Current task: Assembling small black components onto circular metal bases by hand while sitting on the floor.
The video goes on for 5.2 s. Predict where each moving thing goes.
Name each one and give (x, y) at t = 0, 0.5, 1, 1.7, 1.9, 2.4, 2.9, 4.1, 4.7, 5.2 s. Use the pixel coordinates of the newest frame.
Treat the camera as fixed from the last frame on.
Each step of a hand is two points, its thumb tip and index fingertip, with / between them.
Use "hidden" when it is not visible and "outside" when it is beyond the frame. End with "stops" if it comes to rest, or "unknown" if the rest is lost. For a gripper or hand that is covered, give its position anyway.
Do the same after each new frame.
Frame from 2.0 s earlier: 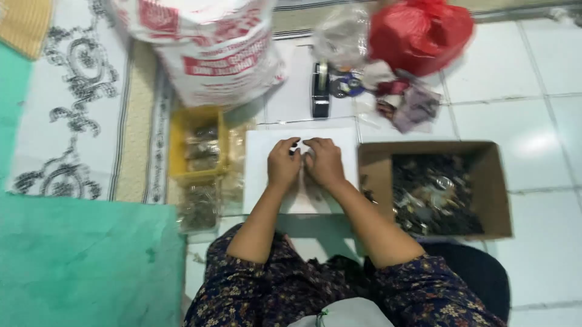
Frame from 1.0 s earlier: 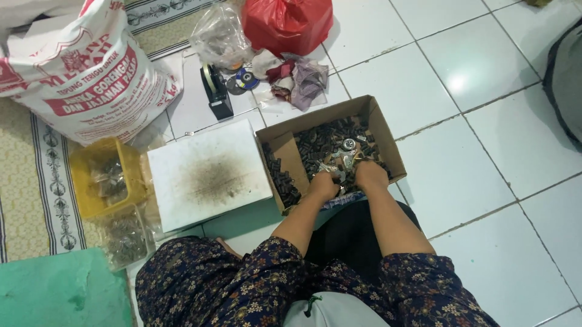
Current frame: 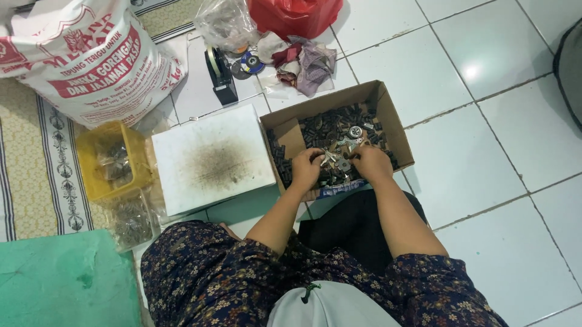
small black component: hidden hidden hidden (322, 156) (311, 162) (275, 181) (257, 186) (152, 145) (157, 142) (160, 143)
left hand: (321, 156)/(321, 152) (310, 155)/(308, 153) (309, 152)/(305, 150) (324, 163)/(320, 154) (313, 167)/(309, 159) (280, 182)/(277, 175) (264, 187)/(260, 180) (160, 161)/(146, 150) (163, 157)/(149, 147) (236, 139)/(232, 129)
right hand: (354, 160)/(351, 154) (337, 161)/(335, 158) (340, 158)/(338, 156) (328, 157)/(331, 150) (319, 161)/(320, 154) (281, 183)/(278, 175) (265, 187)/(265, 180) (166, 148)/(163, 145) (171, 145)/(163, 135) (298, 114)/(296, 105)

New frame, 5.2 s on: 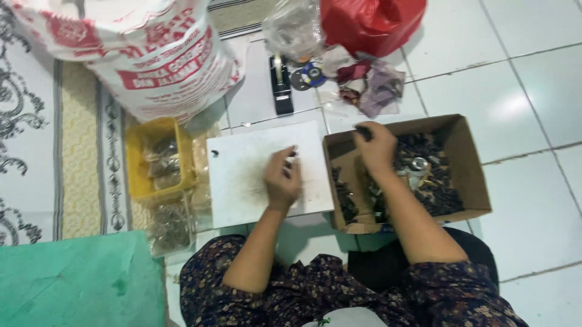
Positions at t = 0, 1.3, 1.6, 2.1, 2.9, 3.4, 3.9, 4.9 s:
left hand: (297, 157)/(296, 147) (379, 160)/(383, 153) (381, 163)/(383, 154) (376, 161)/(377, 153) (342, 187)/(336, 181) (346, 192)/(339, 184) (347, 192)/(340, 185) (374, 190)/(373, 180)
right hand: (358, 136)/(358, 127) (392, 162)/(391, 151) (392, 159)/(391, 155) (387, 167)/(386, 162) (394, 177)/(392, 172) (378, 182)/(377, 178) (373, 178)/(371, 175) (381, 181)/(379, 179)

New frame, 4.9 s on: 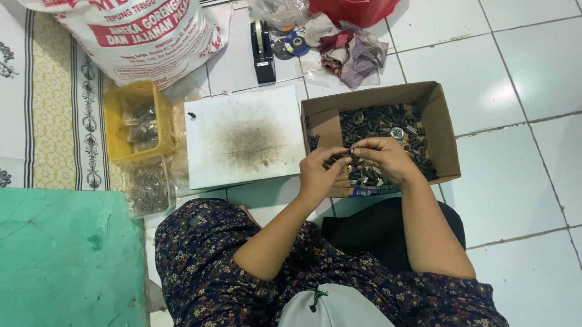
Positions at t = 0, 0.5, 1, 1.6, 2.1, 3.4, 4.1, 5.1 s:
small black component: (351, 152) (363, 153) (375, 151) (354, 147) (298, 149) (289, 155) (296, 159) (295, 157)
left hand: (345, 157)/(344, 147) (359, 152)/(364, 148) (370, 147)/(374, 143) (373, 151)/(361, 136) (300, 155)/(295, 145) (290, 160)/(286, 153) (295, 164)/(291, 156) (294, 160)/(293, 155)
right hand: (355, 152)/(353, 150) (365, 155)/(365, 153) (377, 152)/(376, 153) (405, 143)/(406, 144) (315, 143)/(316, 135) (299, 158)/(296, 149) (299, 159)/(303, 154) (295, 155)/(301, 152)

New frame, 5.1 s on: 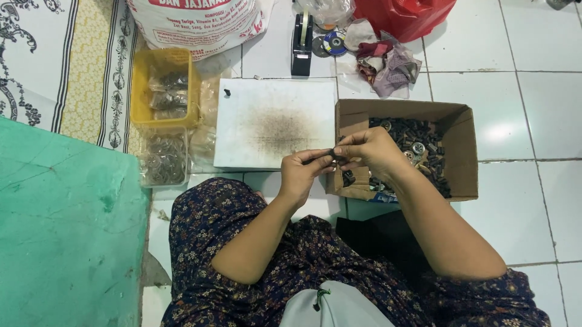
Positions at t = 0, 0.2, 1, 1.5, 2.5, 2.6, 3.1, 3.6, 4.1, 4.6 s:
small black component: (333, 153) (331, 154) (236, 104) (229, 97) (231, 103) stops
left hand: (331, 157)/(329, 152) (331, 158)/(329, 152) (226, 117)/(221, 107) (228, 114)/(219, 99) (391, 149)/(394, 141) (394, 157)/(397, 150) (392, 156)/(395, 150) (398, 151)/(400, 143) (402, 147)/(407, 143) (386, 146)/(378, 141)
right hand: (335, 151)/(339, 150) (335, 153)/(338, 150) (242, 109)/(243, 103) (234, 102)/(235, 97) (417, 146)/(421, 141) (419, 158)/(423, 153) (410, 157)/(410, 147) (411, 156)/(412, 150) (407, 156)/(412, 147) (384, 160)/(383, 158)

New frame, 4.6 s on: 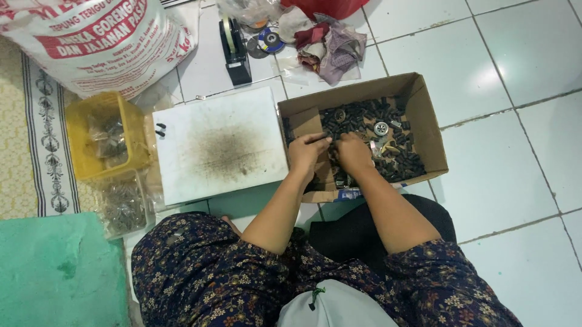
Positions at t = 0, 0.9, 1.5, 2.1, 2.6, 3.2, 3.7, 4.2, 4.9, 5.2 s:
small black component: hidden (337, 142) (257, 152) (250, 156) (240, 149) (160, 158) (158, 146) stops
left hand: (329, 140)/(323, 136) (305, 148)/(300, 140) (260, 159)/(259, 150) (257, 158)/(255, 150) (244, 151)/(243, 145) (157, 166)/(153, 157) (156, 155)/(148, 144) (155, 155)/(147, 147) (337, 147)/(340, 139) (346, 165)/(350, 161)
right hand: (340, 151)/(339, 149) (338, 144)/(339, 141) (266, 146)/(267, 142) (257, 151)/(256, 147) (252, 148)/(248, 140) (172, 161)/(171, 155) (169, 145)/(172, 142) (176, 147)/(179, 141) (375, 136)/(377, 129) (370, 137)/(372, 131)

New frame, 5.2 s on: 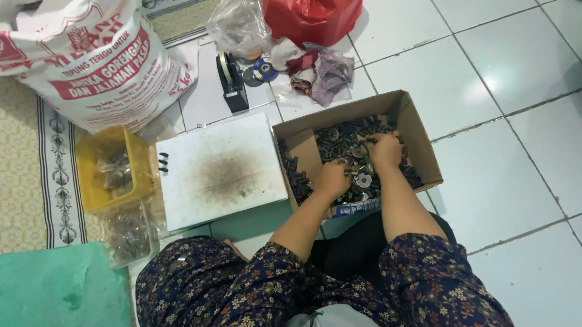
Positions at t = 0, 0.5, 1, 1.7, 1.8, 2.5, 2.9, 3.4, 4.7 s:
small black component: hidden hidden hidden hidden hidden (340, 155) (342, 155) (344, 155) (288, 174)
left hand: (347, 174)/(351, 169) (343, 151)/(345, 131) (340, 159)/(340, 152) (331, 157)/(326, 151) (329, 156)/(325, 151) (336, 162)/(333, 155) (341, 155)/(338, 153) (344, 159)/(341, 157) (291, 183)/(284, 173)
right hand: (369, 144)/(371, 138) (364, 143)/(365, 138) (363, 167)/(370, 157) (365, 162)/(367, 163) (362, 163)/(363, 164) (345, 161)/(347, 151) (346, 162)/(347, 150) (349, 160)/(348, 152) (297, 176)/(295, 167)

